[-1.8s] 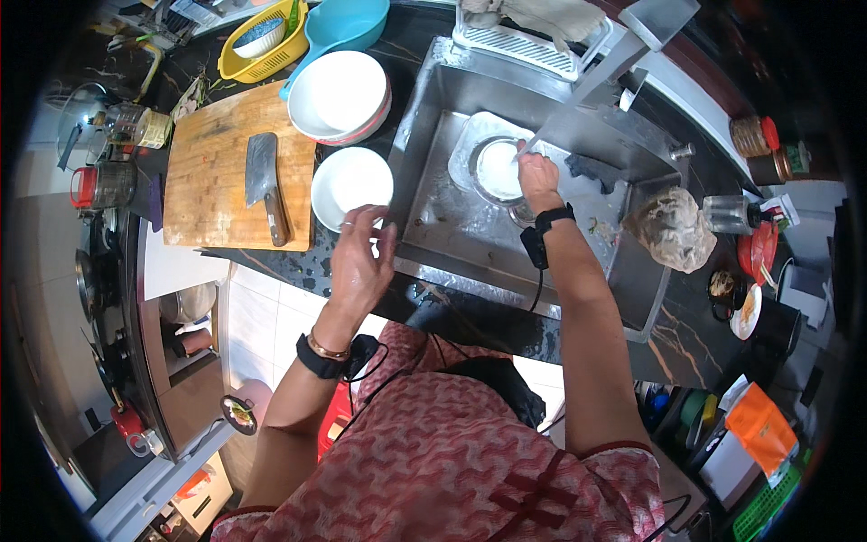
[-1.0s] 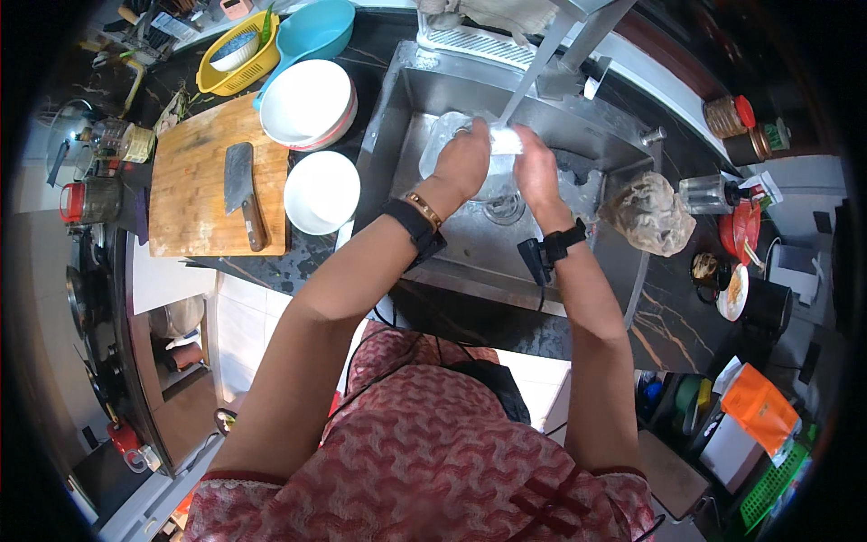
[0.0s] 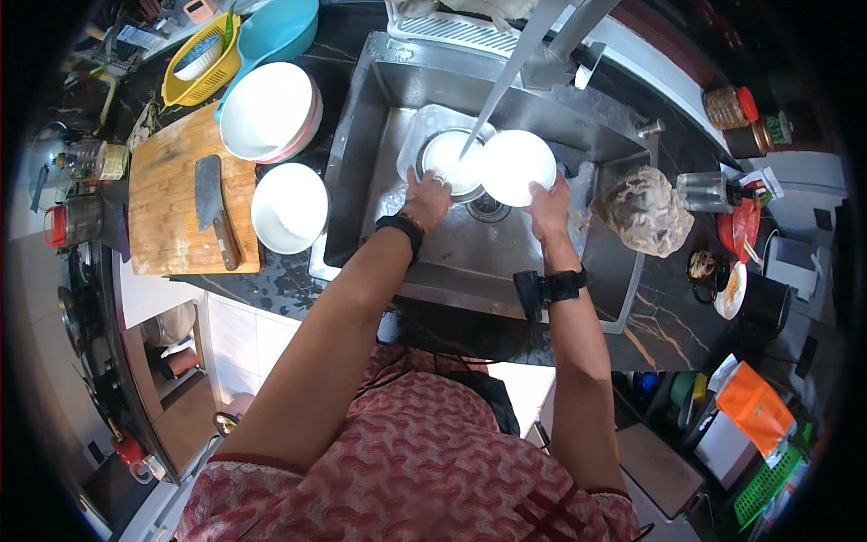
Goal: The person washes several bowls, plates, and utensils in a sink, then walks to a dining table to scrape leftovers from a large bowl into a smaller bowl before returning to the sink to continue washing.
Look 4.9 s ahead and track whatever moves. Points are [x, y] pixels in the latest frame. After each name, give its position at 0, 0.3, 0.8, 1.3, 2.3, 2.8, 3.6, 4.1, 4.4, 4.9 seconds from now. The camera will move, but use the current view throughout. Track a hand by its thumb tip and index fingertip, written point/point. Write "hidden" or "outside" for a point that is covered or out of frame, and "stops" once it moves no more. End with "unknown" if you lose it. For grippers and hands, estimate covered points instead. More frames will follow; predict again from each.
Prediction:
small white bowl: [518, 167] [533, 180] [545, 186] [523, 206] [526, 256] stops
white bowl with pink flowers: [450, 161] [450, 154] [469, 149] [450, 127] [476, 178] [483, 155] [454, 143] [417, 145] [299, 191] [281, 211]
round metal mesh strainer: [461, 195] [461, 195] [461, 195] [461, 195] [461, 195] [461, 195] [466, 179] [469, 172] [456, 160] [536, 157]
left hand: [447, 203]/[444, 191] [463, 182]/[462, 179] [468, 129]/[465, 150] [471, 161]/[463, 151] [457, 212]/[490, 188] [480, 219]/[490, 192] [426, 160]/[415, 134] [367, 136]/[364, 96] [261, 203]/[246, 173] [255, 228]/[250, 210]
right hand: [530, 183]/[538, 163] [542, 197]/[550, 181] [550, 205]/[557, 192] [539, 212]/[542, 199] [493, 171]/[499, 157] [495, 180]/[509, 153] [493, 145]/[495, 127] [483, 197]/[481, 178] [476, 181]/[482, 177] [559, 171]/[558, 176]

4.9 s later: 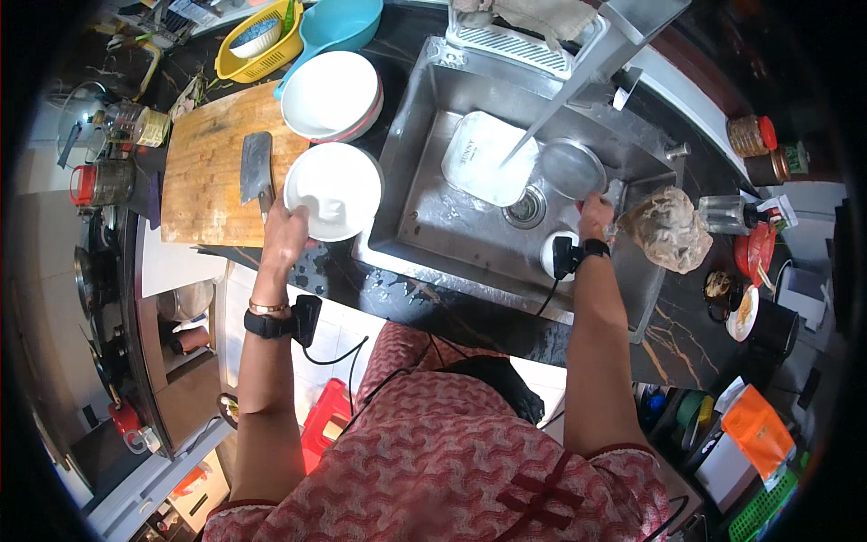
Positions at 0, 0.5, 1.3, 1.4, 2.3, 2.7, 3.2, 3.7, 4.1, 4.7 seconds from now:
white bowl with pink flowers: [333, 191] [334, 189] [334, 191] [332, 191] [233, 195] [231, 148] [262, 140] stops
medium white bowl: [342, 191] [342, 191] [342, 191] [342, 191] [342, 191] [342, 191] [342, 191] [280, 200] [239, 125] [241, 120]
square white SUNNY plate: [489, 159] [487, 152] [515, 160] [515, 163] [452, 166] [414, 183] [477, 208] [490, 241] [405, 186] [527, 113]
left hand: [301, 206]/[296, 190] [315, 206]/[309, 214] [313, 203]/[311, 203] [311, 201]/[307, 200] [228, 216]/[235, 220] [232, 168]/[240, 173] [304, 179]/[297, 211] [261, 210]/[268, 218] [225, 145]/[237, 154] [362, 142]/[346, 132]
right hand: [588, 186]/[587, 191] [508, 197]/[516, 204] [542, 178]/[545, 178] [545, 179]/[548, 179] [520, 177]/[514, 171] [535, 183]/[532, 176] [543, 180]/[543, 175] [553, 193]/[548, 169] [548, 183]/[547, 174] [521, 185]/[515, 180]

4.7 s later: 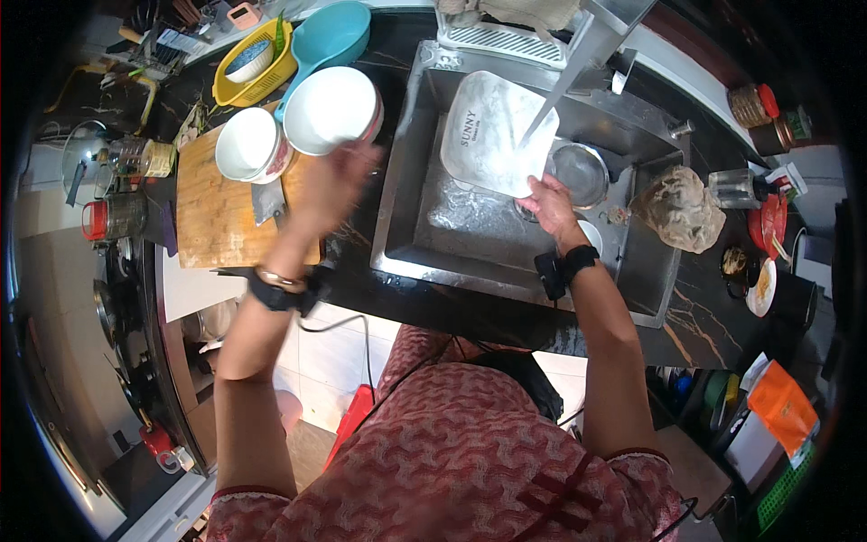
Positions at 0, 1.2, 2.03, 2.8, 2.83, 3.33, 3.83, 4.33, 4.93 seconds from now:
small white bowl: [588, 240] [588, 240] [588, 240] [588, 240] [588, 240] [588, 240] [588, 240] [584, 245] [549, 238]
square white SUNNY plate: [499, 133] [495, 135] [448, 158] [460, 147] [459, 149] [308, 136] [170, 157] [194, 205] [199, 219]
square white SUNNY plate: hidden [510, 162] [543, 145] [484, 144] [480, 145] [305, 131] [170, 152] [192, 204] [197, 218]
left hand: [364, 155]/[347, 145] [455, 170]/[458, 118] [414, 158]/[404, 138] [434, 166]/[426, 138] [428, 169]/[418, 137] [268, 182]/[272, 177] [163, 203]/[170, 197] [195, 231]/[201, 222] [203, 249]/[217, 240]
right hand: [529, 177]/[522, 173] [510, 186]/[513, 191] [576, 175]/[570, 181] [569, 140]/[565, 148] [584, 125]/[578, 129] [621, 58]/[623, 61] [634, 147]/[634, 137] [599, 237]/[606, 218] [573, 223]/[575, 223]

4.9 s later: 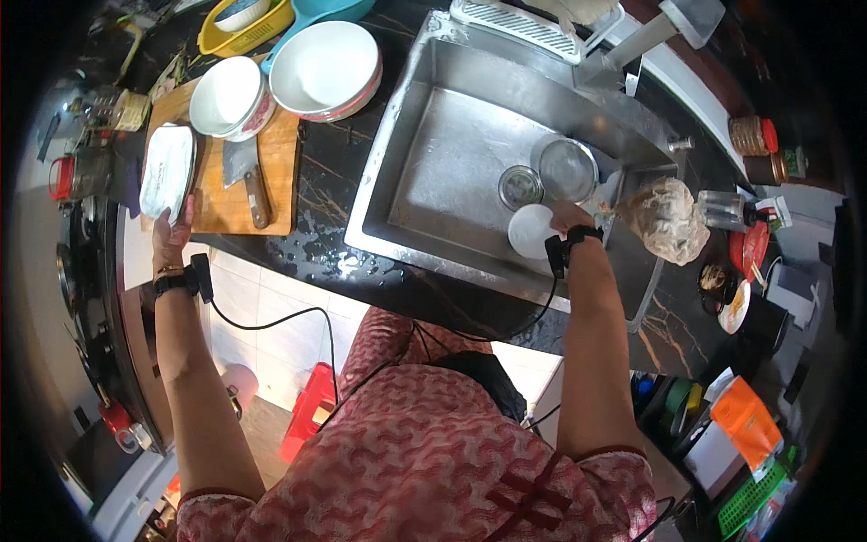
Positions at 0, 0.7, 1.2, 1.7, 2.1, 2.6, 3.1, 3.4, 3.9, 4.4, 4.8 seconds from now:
small white bowl: [534, 232] [523, 183] [315, 181] [181, 350] [176, 382] [184, 417] [196, 465] [218, 491] [235, 517] [240, 516] [251, 532]
left hand: [169, 206]/[184, 197] [209, 356]/[213, 344] [259, 450]/[258, 444] [332, 484]/[331, 480] [330, 484]/[331, 483] [306, 491]/[307, 488] [298, 503]/[300, 501] [314, 507]/[317, 503] [315, 518]/[319, 514] [315, 529]/[319, 526] outside
right hand: [556, 220]/[558, 220] [554, 183]/[554, 182] [372, 157]/[381, 154] [184, 344]/[188, 337] [176, 373]/[180, 369] [180, 406]/[184, 404] [190, 456]/[193, 454] [212, 480]/[214, 478] [231, 505]/[234, 504] [234, 506]/[237, 505] [245, 524]/[247, 522]

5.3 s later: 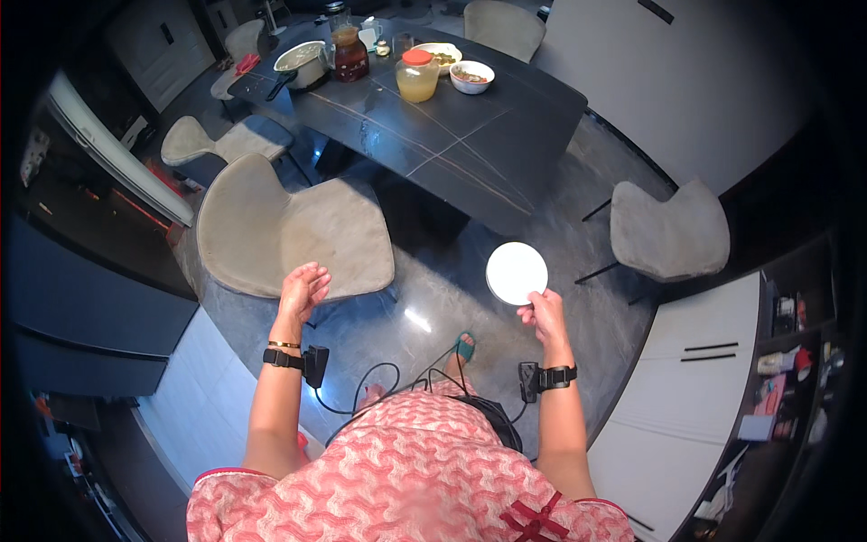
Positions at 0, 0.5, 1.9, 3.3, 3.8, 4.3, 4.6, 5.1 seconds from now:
small white bowl: [516, 272] [529, 210] [503, 136] stops
large yellow-rimmed bowl: [440, 57] [440, 57] [435, 52] [444, 37] [451, 50] [478, 86] [482, 92] [488, 94]
metal spoon: hidden [471, 75] [471, 75] [496, 70] [509, 67] [466, 95] [483, 111] [503, 95]
left hand: [314, 269]/[316, 265] [399, 185]/[399, 184] [437, 79]/[421, 80] [436, 54]/[433, 57] [425, 69]/[431, 75] [452, 113]/[445, 103] [466, 121]/[449, 110] [473, 124]/[453, 107]
right hand: [530, 296]/[523, 293] [542, 229]/[537, 231] [491, 99]/[492, 93] [510, 73]/[505, 74] [528, 73]/[523, 72] [493, 102]/[482, 98] [507, 123]/[498, 118] [523, 97]/[514, 94]

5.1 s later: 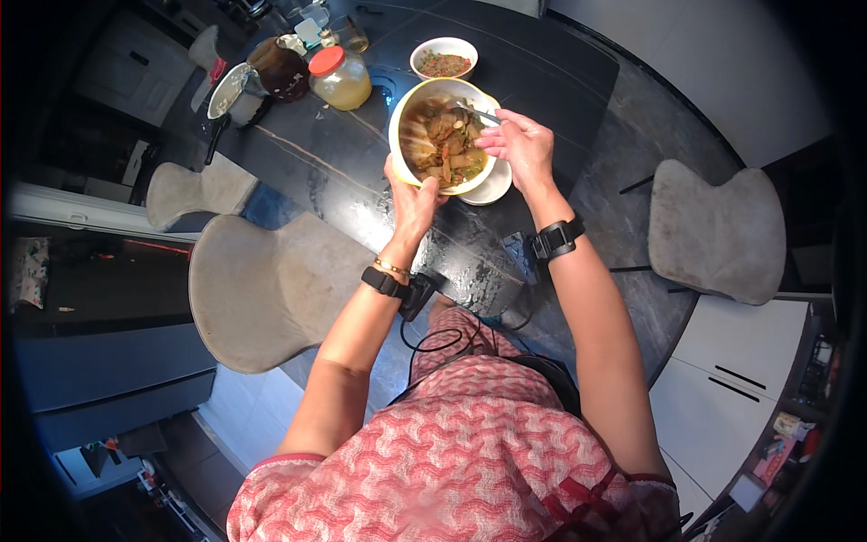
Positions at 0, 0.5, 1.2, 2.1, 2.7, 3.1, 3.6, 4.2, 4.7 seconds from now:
large yellow-rimmed bowl: [446, 137] [449, 135] [447, 131] [449, 123] [448, 124] [444, 127] [441, 123] [430, 125] [422, 126]
metal spoon: [478, 114] [502, 150] [496, 131] [495, 154] [471, 171] [483, 158] [493, 173] [506, 172] [513, 170]
left hand: [433, 180]/[405, 152] [424, 177]/[400, 143] [424, 175]/[389, 138] [421, 167]/[387, 128] [423, 170]/[390, 129] [417, 172]/[383, 132] [414, 168]/[379, 127] unknown
right hand: [506, 121]/[495, 113] [531, 157]/[522, 155] [527, 138]/[517, 133] [528, 164]/[518, 156] [503, 176]/[491, 169] [523, 173]/[511, 164] [531, 185]/[519, 175] [537, 186]/[527, 175] [548, 188]/[536, 176]

